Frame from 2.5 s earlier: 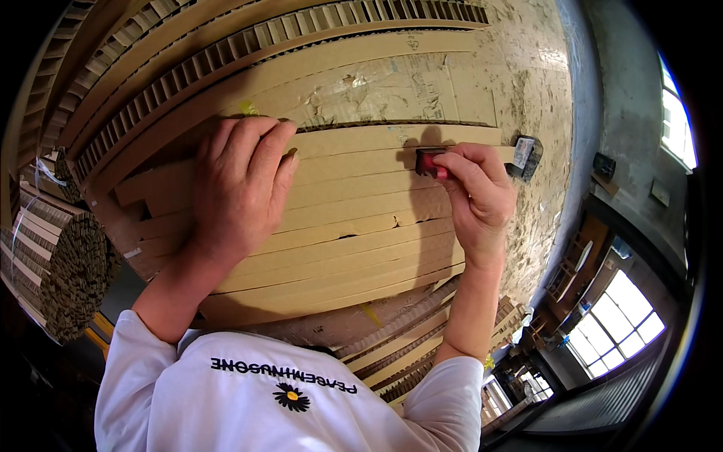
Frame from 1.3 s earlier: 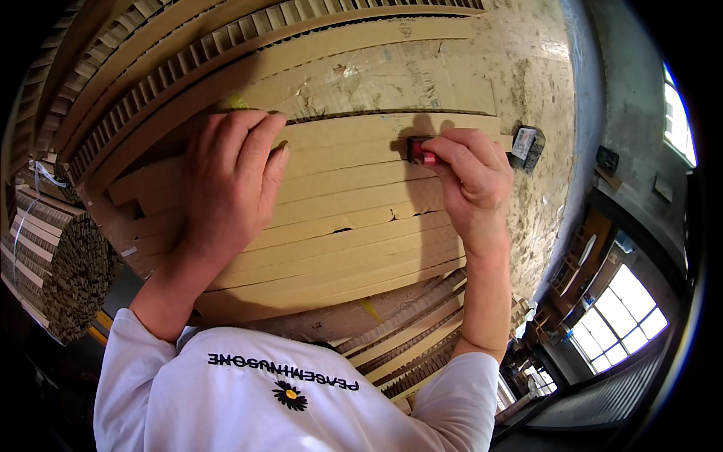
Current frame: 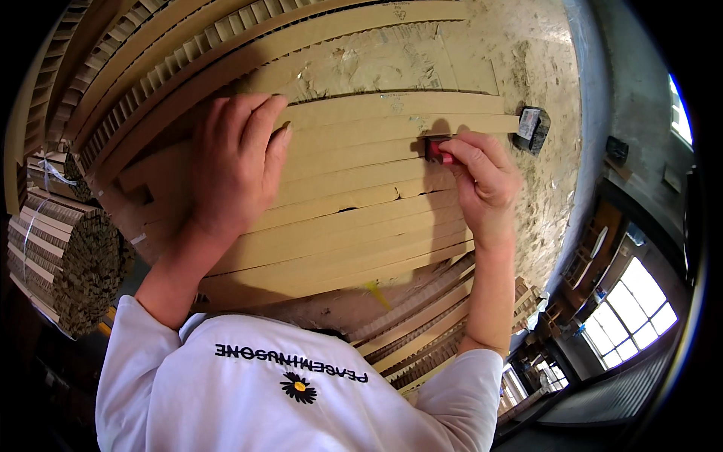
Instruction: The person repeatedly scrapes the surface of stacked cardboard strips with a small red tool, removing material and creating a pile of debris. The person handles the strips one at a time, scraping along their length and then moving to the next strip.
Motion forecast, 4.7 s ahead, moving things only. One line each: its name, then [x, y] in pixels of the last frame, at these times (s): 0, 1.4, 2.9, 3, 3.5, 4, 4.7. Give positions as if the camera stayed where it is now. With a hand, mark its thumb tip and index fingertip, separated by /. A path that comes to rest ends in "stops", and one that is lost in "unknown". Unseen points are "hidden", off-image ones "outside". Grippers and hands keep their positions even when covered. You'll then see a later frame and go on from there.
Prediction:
small red and black stamp tool: [438, 149] [431, 187] [462, 198] [461, 195] [443, 163] [442, 156] [409, 128]
few honeycomb cardboard strips: [322, 128] [268, 96] hidden hidden hidden hidden hidden
honeycomb cardboard strip: hidden hidden [330, 195] [330, 195] [315, 165] [306, 129] [292, 159]
left hand: [281, 136]/[281, 97] [283, 170]/[300, 93] unknown
right hand: [448, 156]/[447, 145] [428, 193]/[436, 186] [466, 201]/[468, 192] [464, 198]/[467, 188] [444, 171]/[454, 161] [446, 166]/[451, 153] [420, 134]/[416, 121]

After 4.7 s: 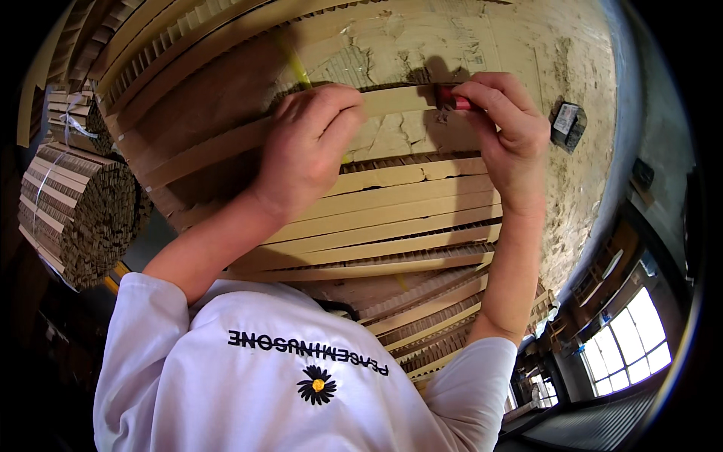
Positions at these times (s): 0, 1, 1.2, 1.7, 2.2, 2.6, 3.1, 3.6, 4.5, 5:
small red and black stamp tool: [451, 98] [448, 96] [448, 99] [558, 130] [473, 173] [518, 170] [499, 156] [478, 145] [472, 141] [515, 150]
honeycomb cardboard strip: [328, 113] [310, 117] [304, 118] [294, 10] [318, 49] stops
honeycomb cardboard strip: [350, 181] [350, 181] [350, 181] [350, 181] [347, 176] [359, 121] [357, 157] [353, 157] [343, 162] [345, 109]
left hand: [340, 123]/[356, 114] [310, 131]/[313, 97] [295, 139]/[299, 105] [271, 81]/[267, 41] [332, 187]/[334, 170] [319, 158]/[325, 151] [322, 169]/[328, 162] [326, 169]/[330, 168] [321, 181]/[325, 168] [293, 144]/[299, 104]
right hand: [461, 107]/[459, 91] [456, 104]/[458, 90] [459, 107]/[458, 94] [551, 139]/[567, 130] [480, 179]/[481, 170] [523, 182]/[530, 170] [503, 167]/[510, 156] [483, 153]/[487, 142] [478, 149]/[482, 141] [518, 161]/[531, 151]

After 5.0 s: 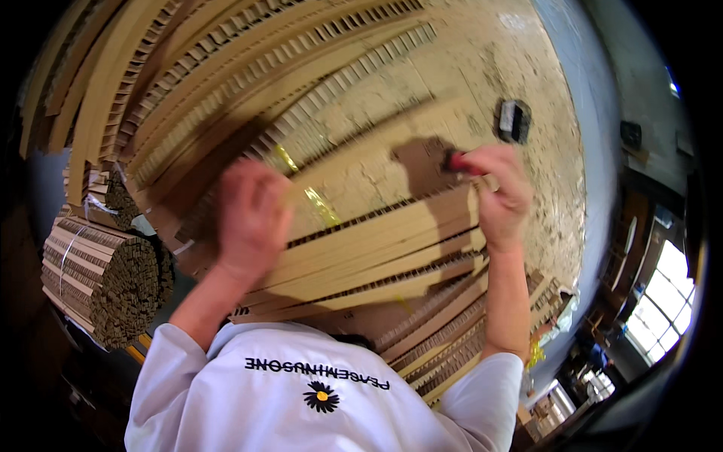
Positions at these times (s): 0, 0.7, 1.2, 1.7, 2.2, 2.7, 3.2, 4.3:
small red and black stamp tool: [456, 162] [434, 212] [429, 210] [401, 203] [421, 208] [474, 211] [464, 241] [393, 203]
honeycomb cardboard strip: [345, 235] [345, 235] [341, 231] [339, 225] [328, 226] [255, 38] hidden hidden
set of four cardboard strips: [359, 269] [359, 269] [359, 269] [359, 269] [359, 269] [359, 269] [356, 239] [314, 235]
left hand: [285, 204]/[281, 173] [296, 232]/[297, 220] [311, 238]/[310, 232] [290, 228]/[287, 226] [308, 239]/[309, 235] [200, 81]/[199, 63] [312, 284]/[340, 240] [317, 273]/[307, 212]
right hand: [464, 169]/[468, 156] [442, 217]/[440, 212] [438, 212]/[433, 206] [402, 206]/[406, 209] [427, 213]/[424, 211] [476, 220]/[485, 214] [463, 249]/[473, 242] [406, 209]/[397, 199]

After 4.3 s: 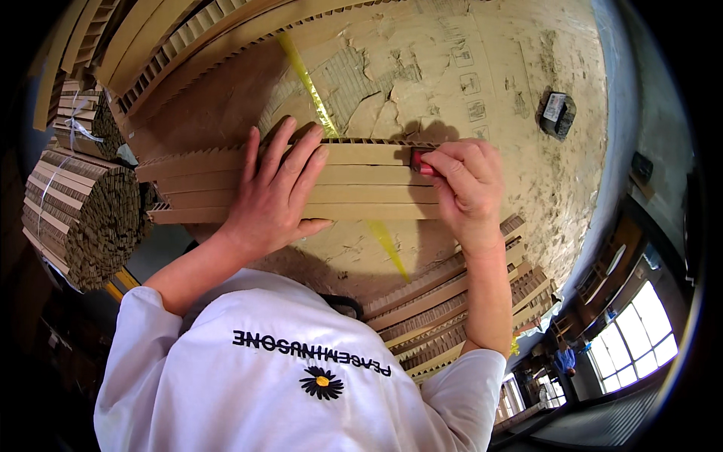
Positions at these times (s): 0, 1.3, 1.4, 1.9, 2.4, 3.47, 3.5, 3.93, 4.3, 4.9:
small red and black stamp tool: [423, 162] [479, 156] [460, 163] [426, 181] [423, 179] [499, 171] [525, 173] [517, 154] [434, 195] [426, 190]
right hand: [434, 171]/[430, 159] [478, 167]/[488, 151] [464, 180]/[467, 162] [436, 196]/[431, 181] [431, 188]/[431, 177] [502, 182]/[511, 175] [523, 183]/[532, 176] [519, 163]/[523, 153] [438, 206]/[443, 195] [432, 201]/[432, 190]

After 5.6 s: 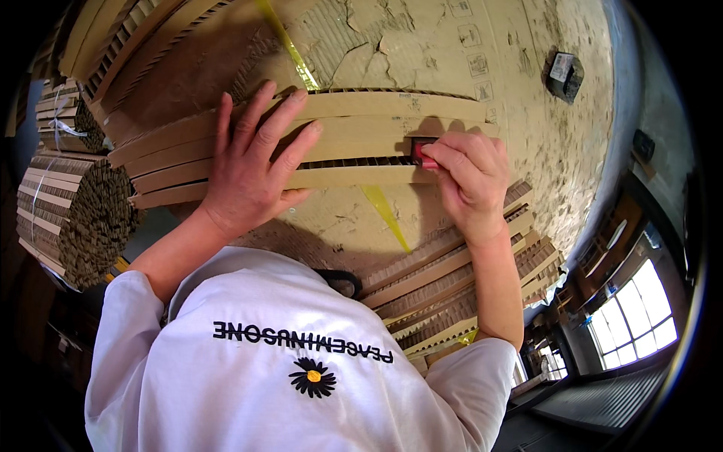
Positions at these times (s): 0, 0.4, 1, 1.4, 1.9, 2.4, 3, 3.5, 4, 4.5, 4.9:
small red and black stamp tool: [425, 151] [427, 150] [422, 181] [419, 180] [418, 178] [425, 177] [384, 316] [402, 352] [434, 298] [374, 222] [422, 278]
set of four cardboard strips: [314, 140] [311, 138] [315, 138] [315, 139] [317, 137] [296, 129] hidden hidden hidden hidden hidden
bunch of honeycomb cardboard strips: [429, 280] [429, 280] [429, 280] [429, 280] [429, 280] [429, 280] [429, 280] [429, 280] [417, 271] [399, 183] [383, 192]
left hand: [299, 188]/[315, 129] [296, 183]/[314, 127] [298, 181]/[314, 127] [298, 183]/[315, 127] [295, 187]/[314, 128] [318, 174]/[334, 108] unknown
right hand: [432, 163]/[430, 151] [438, 159]/[443, 147] [426, 191]/[426, 182] [433, 193]/[424, 182] [432, 189]/[423, 179] [433, 183]/[433, 181] [379, 315]/[384, 313] [399, 356]/[405, 353] [433, 304]/[438, 296] [382, 233]/[386, 218] [423, 287]/[428, 280]

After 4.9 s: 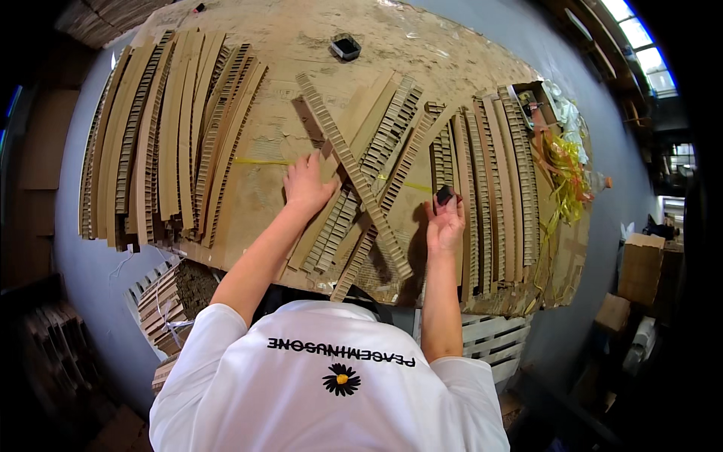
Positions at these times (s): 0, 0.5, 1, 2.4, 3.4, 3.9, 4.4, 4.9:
small red and black stamp tool: [444, 195] [379, 206] [406, 218] [404, 213] [404, 209] [391, 210] [377, 202] [377, 181]
bunch of honeycomb cardboard strips: [361, 181] [356, 178] [349, 180] [336, 187] [327, 181] [323, 179] [348, 174] [345, 183]
left hand: [333, 174]/[313, 154] [330, 169]/[322, 154] [302, 172]/[296, 156] [319, 203]/[306, 175] [311, 192]/[296, 181] [245, 183]/[237, 168] [259, 175]/[247, 160] [349, 226]/[336, 192]
right hand: [452, 199]/[451, 193] [388, 204]/[385, 199] [416, 215]/[412, 211] [413, 211]/[409, 208] [412, 208]/[408, 203] [400, 208]/[399, 203] [381, 199]/[377, 194] [382, 178]/[376, 174]

